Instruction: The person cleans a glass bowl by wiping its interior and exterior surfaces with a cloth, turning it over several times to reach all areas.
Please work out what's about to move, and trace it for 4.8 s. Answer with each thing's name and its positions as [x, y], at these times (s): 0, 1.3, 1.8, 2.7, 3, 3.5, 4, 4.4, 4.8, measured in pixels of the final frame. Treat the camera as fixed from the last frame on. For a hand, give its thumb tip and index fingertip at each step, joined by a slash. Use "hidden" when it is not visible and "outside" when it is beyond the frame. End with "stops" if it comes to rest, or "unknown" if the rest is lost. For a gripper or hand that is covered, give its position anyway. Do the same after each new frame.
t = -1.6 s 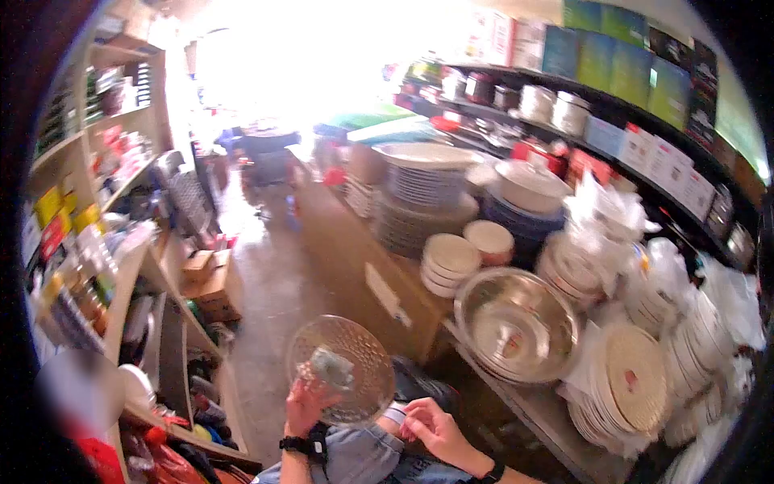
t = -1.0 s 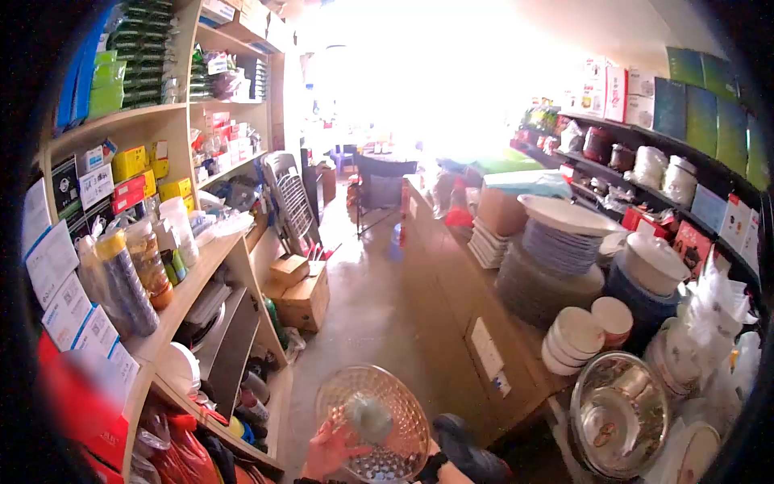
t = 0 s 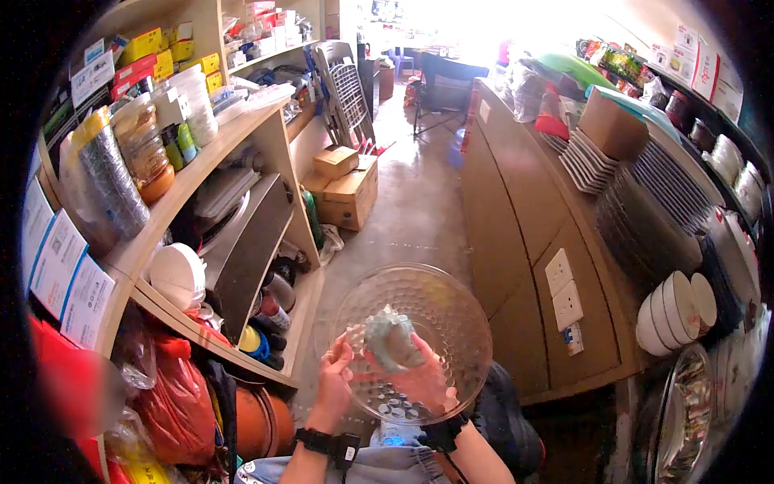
clear dimpled glass bowl: [409, 344] [373, 337] [356, 327] [379, 339] [368, 337] [361, 331] [361, 321] [374, 342] [401, 381]
gray-green cloth: [393, 339] [381, 335] [366, 337] [398, 322] [411, 321] [412, 318] [420, 319] stops
left hand: [345, 343]/[350, 332] [307, 336]/[307, 323] [300, 335]/[298, 322] [315, 335]/[314, 322] [311, 333]/[311, 322] [304, 332]/[304, 318] [314, 338]/[300, 308] [317, 342]/[321, 319] [345, 357]/[358, 339]
right hand: [410, 335]/[378, 333] [379, 349]/[387, 326] [370, 363]/[363, 342] [381, 343]/[399, 310] [426, 314]/[411, 294] [421, 329]/[410, 299] [434, 316]/[426, 294] [457, 310]/[428, 286] [457, 315]/[427, 290]

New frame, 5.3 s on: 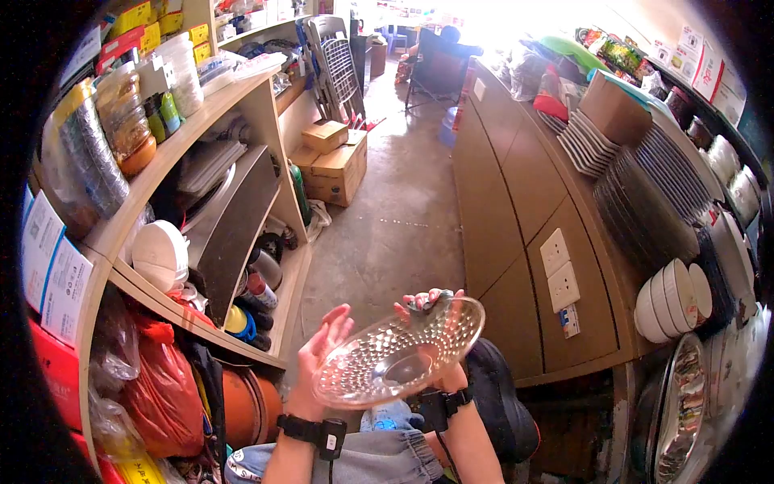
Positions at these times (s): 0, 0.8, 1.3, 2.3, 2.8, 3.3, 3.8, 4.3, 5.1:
clear dimpled glass bowl: [402, 355] [358, 299] [340, 300] [336, 301] [372, 306] [366, 338] [360, 368] [354, 362] [356, 347]
gray-green cloth: [429, 307] [425, 314] [397, 308] hidden hidden hidden hidden [399, 300] [400, 300]
left hand: [326, 325]/[338, 304] [279, 324]/[315, 305] [277, 322]/[307, 299] [293, 328]/[302, 293] [330, 326]/[354, 313] [366, 339]/[369, 327] [367, 356]/[373, 331] [351, 354]/[360, 328] [323, 338]/[337, 314]
right hand: [460, 289]/[432, 298] [434, 296]/[419, 293] [380, 313]/[409, 288] [327, 360]/[328, 320] [342, 348]/[347, 310] [368, 325]/[372, 290] [385, 306]/[384, 282] [393, 300]/[404, 281] [405, 296]/[404, 283]

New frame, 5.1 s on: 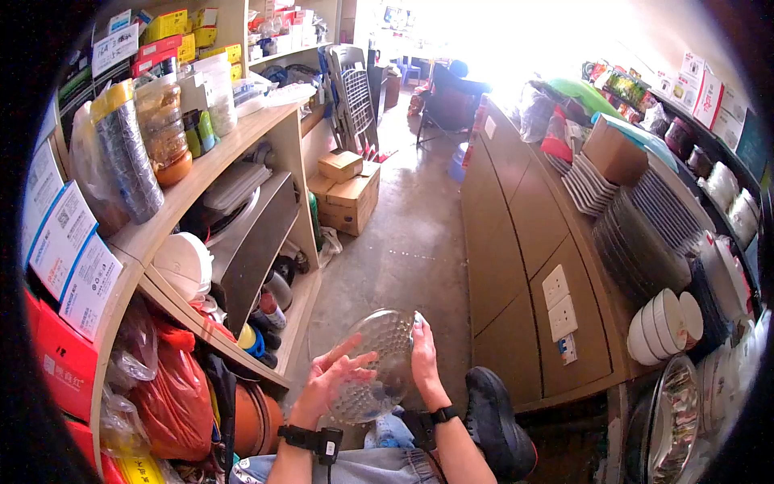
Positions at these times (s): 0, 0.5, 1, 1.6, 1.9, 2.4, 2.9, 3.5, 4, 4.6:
clear dimpled glass bowl: [373, 367] [360, 349] [336, 335] [327, 324] [342, 325] [374, 329] [372, 370] [365, 355] [335, 339] [358, 333]
gray-green cloth: [414, 327] [410, 327] [380, 340] [347, 360] [344, 360] [367, 348] [387, 342] [402, 340] [372, 345] [378, 354]
left hand: [346, 356]/[358, 336] [316, 342]/[328, 320] [288, 337]/[290, 316] [306, 341]/[298, 313] [320, 341]/[321, 315] [359, 349]/[364, 328] [368, 363]/[378, 349] [334, 349]/[350, 330] [295, 339]/[304, 316] [339, 345]/[341, 321]
right hand: [418, 322]/[417, 311] [409, 328]/[411, 315] [374, 345]/[387, 323] [335, 375]/[356, 338] [339, 375]/[349, 337] [363, 357]/[374, 326] [393, 335]/[398, 314] [404, 333]/[399, 322] [370, 346]/[376, 330] [367, 355]/[387, 340]

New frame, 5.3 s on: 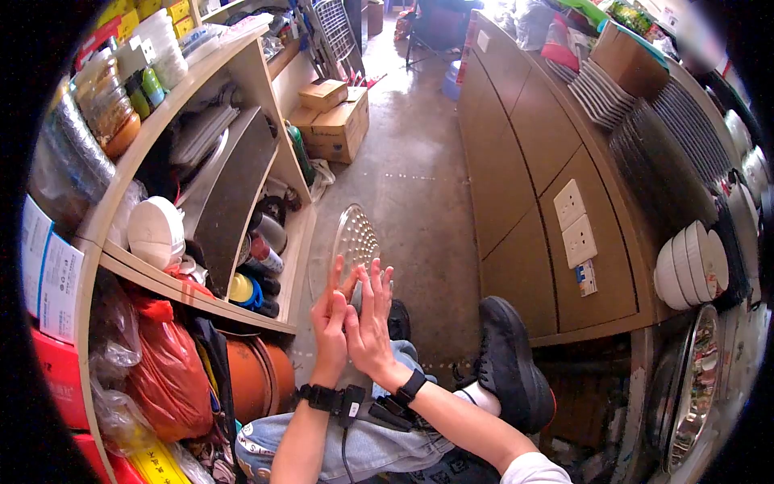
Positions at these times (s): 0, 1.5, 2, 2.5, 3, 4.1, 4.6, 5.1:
clear dimpled glass bowl: [356, 260] [368, 311] [353, 295] [338, 282] [360, 263] [368, 282] [350, 269] [371, 274]
gray-green cloth: [357, 295] hidden [386, 275] [362, 284] [375, 274] [393, 275] [370, 280] [387, 264]
left hand: [337, 288]/[339, 258] [354, 299]/[369, 282] [313, 282]/[331, 262] [322, 282]/[323, 258] [351, 287]/[346, 257] [357, 297]/[360, 269] [329, 283]/[333, 255] [356, 291]/[360, 263]
right hand: [346, 305]/[363, 265] [409, 262]/[400, 252] [391, 267]/[389, 254] [362, 280]/[366, 264] [366, 278]/[376, 256] [401, 267]/[395, 257] [369, 278]/[379, 256] [386, 271]/[394, 243]

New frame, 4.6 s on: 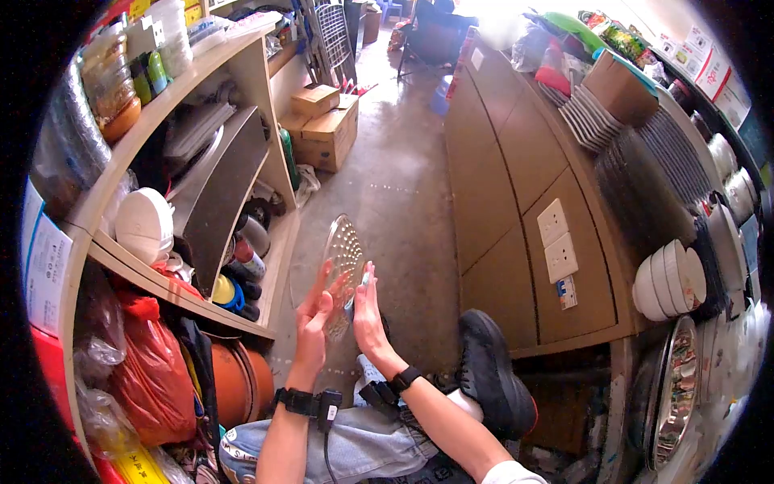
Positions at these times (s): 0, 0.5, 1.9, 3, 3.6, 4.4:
clear dimpled glass bowl: [342, 276] [363, 282] [346, 277] [338, 260] [350, 261] [358, 302]
gray-green cloth: [359, 288] [379, 273] [399, 274] hidden [355, 290] [378, 276]
left hand: [323, 288]/[326, 261] [349, 298]/[352, 271] [287, 292]/[302, 259] [342, 295]/[337, 265] [345, 287]/[337, 254] [349, 295]/[358, 278]
right hand: [359, 286]/[369, 265] [378, 280]/[386, 252] [404, 266]/[406, 253] [346, 288]/[318, 290] [343, 299]/[370, 264] [379, 272]/[386, 253]

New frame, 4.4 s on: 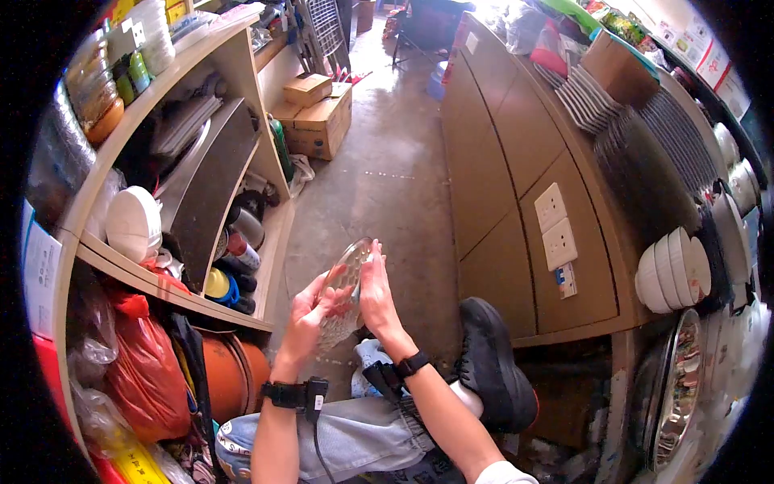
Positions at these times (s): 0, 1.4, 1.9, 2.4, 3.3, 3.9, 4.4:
clear dimpled glass bowl: [345, 292] [308, 267] [329, 245] [363, 251] [360, 283] [330, 262] [342, 254]
gray-green cloth: [366, 264] hidden [354, 269] [373, 262] [362, 276] [356, 284] [348, 302]
left hand: [333, 285]/[343, 267] [254, 274]/[264, 245] [316, 279]/[318, 249] [349, 290]/[355, 265] [341, 295]/[356, 281] [303, 280]/[317, 256] [337, 283]/[341, 265]

